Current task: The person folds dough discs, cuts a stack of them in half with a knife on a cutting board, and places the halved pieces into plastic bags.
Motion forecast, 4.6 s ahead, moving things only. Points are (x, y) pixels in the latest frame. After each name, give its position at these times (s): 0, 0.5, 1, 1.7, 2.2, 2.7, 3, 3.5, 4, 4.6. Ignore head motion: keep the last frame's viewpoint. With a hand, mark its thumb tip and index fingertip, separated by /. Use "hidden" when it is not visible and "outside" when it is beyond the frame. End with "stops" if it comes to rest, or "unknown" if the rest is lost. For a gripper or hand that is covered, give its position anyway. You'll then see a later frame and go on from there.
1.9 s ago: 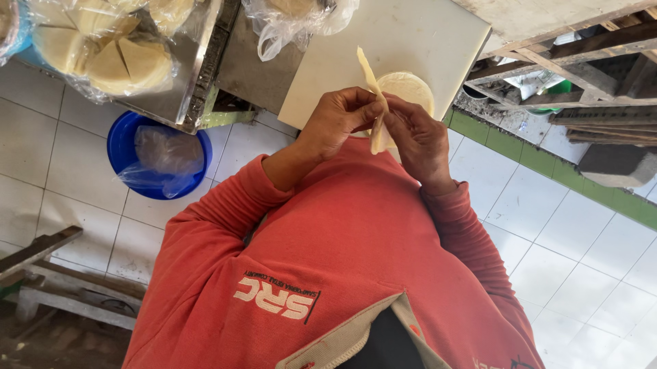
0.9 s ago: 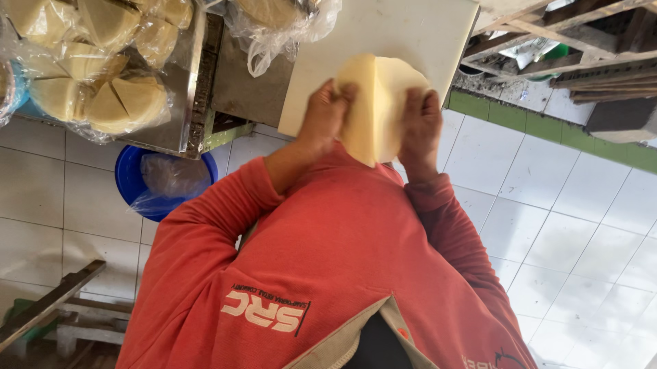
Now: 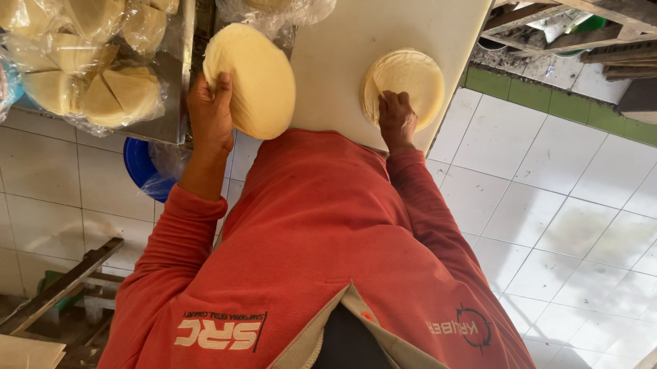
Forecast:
thin bunch of dough discs: (251, 81) (254, 84) (253, 86) (299, 73) (308, 64) (305, 63) (305, 66) (311, 70) (317, 64) (315, 81)
round dough disc: (406, 88) (403, 90) (403, 91) (392, 82) stops
left hand: (225, 74)/(228, 66) (234, 77)/(238, 72) (238, 79)/(243, 75) (293, 72)/(307, 71) (308, 75)/(321, 77) (315, 77)/(325, 81) (316, 80)/(324, 81) (317, 84)/(324, 79) (322, 84)/(323, 81) (318, 79)/(322, 74)
right hand: (381, 98)/(384, 95) (376, 98)/(382, 92) (431, 73)/(436, 71) (320, 89)/(314, 66) (329, 84)/(320, 64) (328, 86)/(319, 64) (323, 85)/(315, 65) (336, 76)/(324, 73) (347, 71)/(343, 73) (343, 76)/(341, 75)

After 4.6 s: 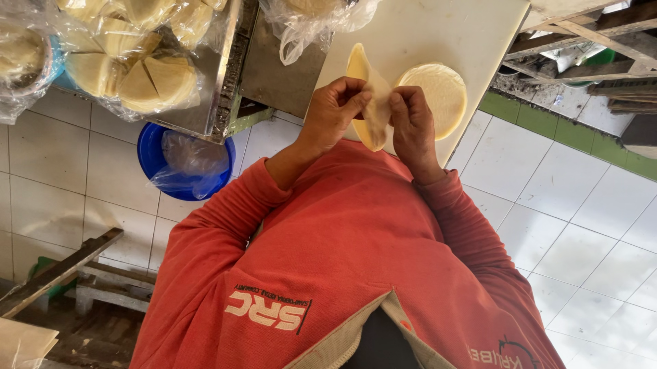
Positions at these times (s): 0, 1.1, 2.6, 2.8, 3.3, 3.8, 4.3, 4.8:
thin bunch of dough discs: (363, 96) (378, 85) (277, 72) (276, 67) (282, 79) (306, 82) (356, 87) (362, 93)
round dough disc: (381, 100) (393, 95) (441, 94) (434, 97) (429, 99) (430, 98) stops
left hand: (368, 95)/(371, 90) (376, 92)/(375, 97) (248, 63)/(254, 58) (248, 66)/(255, 65) (259, 72)/(265, 72) (293, 68)/(296, 71) (344, 76)/(356, 82) (359, 85)/(364, 92)
right hand: (393, 95)/(390, 94) (398, 86)/(396, 87) (422, 97)/(423, 91) (402, 98)/(406, 92) (383, 118)/(388, 107) (412, 118)/(431, 102) (354, 124)/(361, 94) (367, 112)/(371, 96)

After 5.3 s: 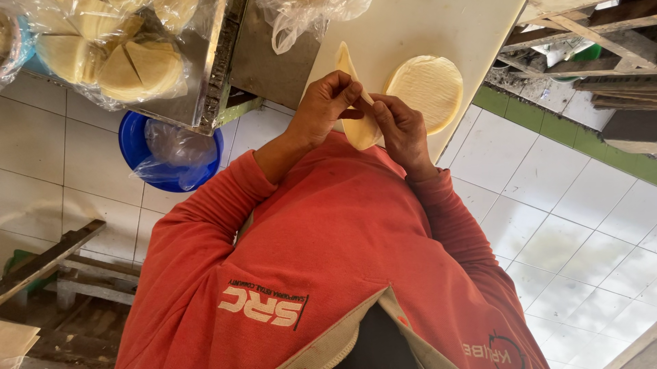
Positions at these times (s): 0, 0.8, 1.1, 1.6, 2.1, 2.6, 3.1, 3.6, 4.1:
thin bunch of dough discs: (356, 97) (363, 91) (370, 89) (365, 99) (361, 104) (330, 93) (255, 74) (254, 79) (264, 80)
round dough disc: hidden hidden hidden (382, 101) (393, 108) (399, 116) (495, 99) (436, 97) (432, 94)
left hand: (357, 84)/(361, 91) (361, 95)/(361, 99) (369, 100)/(363, 101) (364, 101)/(354, 103) (360, 73)/(364, 89) (298, 43)/(310, 45) (230, 39)/(245, 34) (233, 48)/(242, 47) (238, 50)/(250, 48)
right hand: (376, 104)/(367, 99) (384, 97)/(374, 96) (374, 109)/(368, 107) (384, 101)/(386, 92) (401, 88)/(395, 92) (439, 102)/(429, 102) (490, 108)/(489, 101) (406, 86)/(412, 82) (449, 125)/(452, 126)

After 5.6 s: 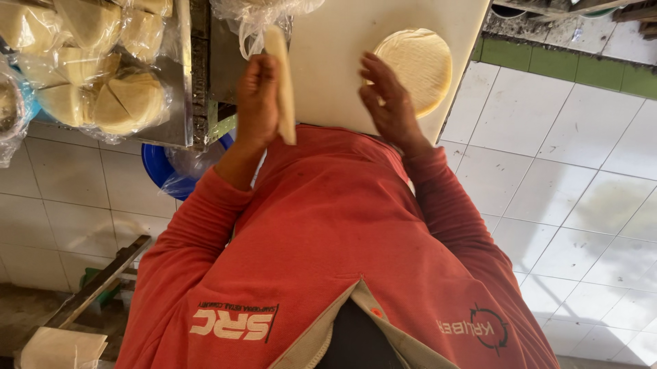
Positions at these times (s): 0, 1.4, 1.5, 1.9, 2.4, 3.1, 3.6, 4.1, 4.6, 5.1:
thin bunch of dough discs: (280, 85) (350, 72) (357, 72) (343, 76) (352, 73) (349, 89) (357, 77) (356, 78) (351, 66) (351, 75)
left hand: (268, 62)/(280, 74) (350, 87)/(348, 75) (351, 88)/(350, 76) (347, 78)/(349, 42) (360, 119)/(366, 73) (354, 79)/(356, 78) (344, 81)/(348, 75) (351, 90)/(352, 83) (357, 80)/(356, 82) (354, 74)/(351, 75)
right hand: (362, 91)/(366, 62) (366, 83)/(357, 78) (365, 88)/(357, 82) (337, 121)/(337, 119) (379, 73)/(365, 75) (359, 93)/(361, 86) (386, 72)/(383, 75) (371, 71)/(370, 71) (360, 80)/(364, 69) (374, 70)/(365, 67)

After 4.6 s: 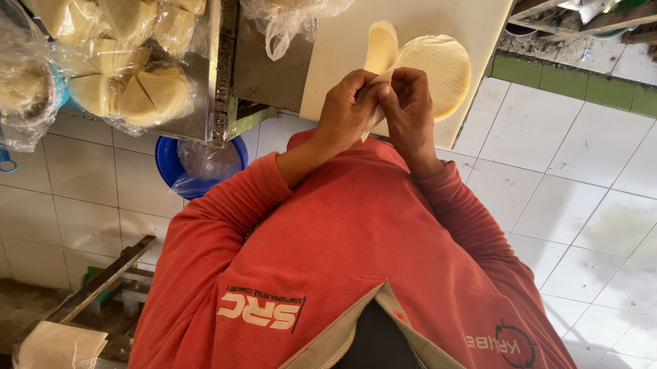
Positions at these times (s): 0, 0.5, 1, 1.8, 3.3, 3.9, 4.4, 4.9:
thin bunch of dough discs: (378, 74) (378, 83) (383, 83) (333, 74) (229, 90) (252, 89) (264, 83) (395, 100)
round dough disc: (385, 90) (389, 92) (401, 84) (398, 85) (428, 83) (425, 84) (426, 86) (443, 84)
left hand: (383, 89)/(382, 90) (381, 82)/(377, 83) (370, 74)/(373, 79) (292, 46)/(294, 42) (196, 72)/(199, 66) (225, 66)/(229, 64) (240, 66)/(245, 67) (399, 127)/(406, 111)
right hand: (386, 88)/(391, 78) (401, 79)/(391, 76) (418, 77)/(405, 75) (441, 76)/(426, 77) (389, 81)/(393, 74) (458, 87)/(466, 87) (461, 90)/(470, 85) (437, 89)/(398, 68)

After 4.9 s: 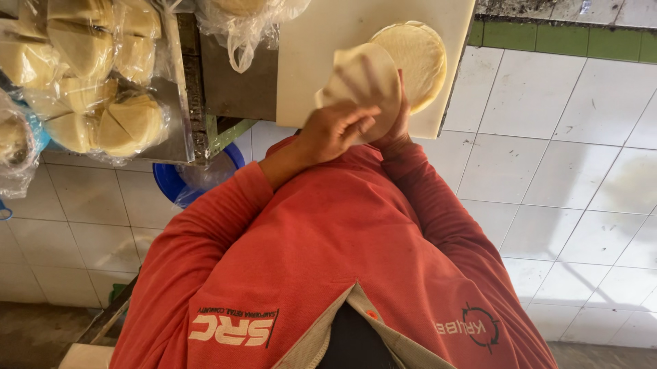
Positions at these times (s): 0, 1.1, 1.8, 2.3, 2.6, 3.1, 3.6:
thin bunch of dough discs: (361, 90) (402, 66) (403, 63) (399, 61) (398, 63) (396, 67) (394, 68)
left hand: (368, 118)/(373, 99) (366, 80)/(373, 76) (389, 91)/(385, 109) (371, 75)/(362, 82) (368, 71)/(362, 76) (361, 77)/(355, 82) (361, 78)/(354, 81)
right hand: (404, 71)/(361, 56) (430, 88)/(419, 80) (425, 90)/(420, 79) (424, 81)/(420, 74) (428, 80)/(417, 75) (419, 87)/(420, 83) (417, 89)/(421, 84)

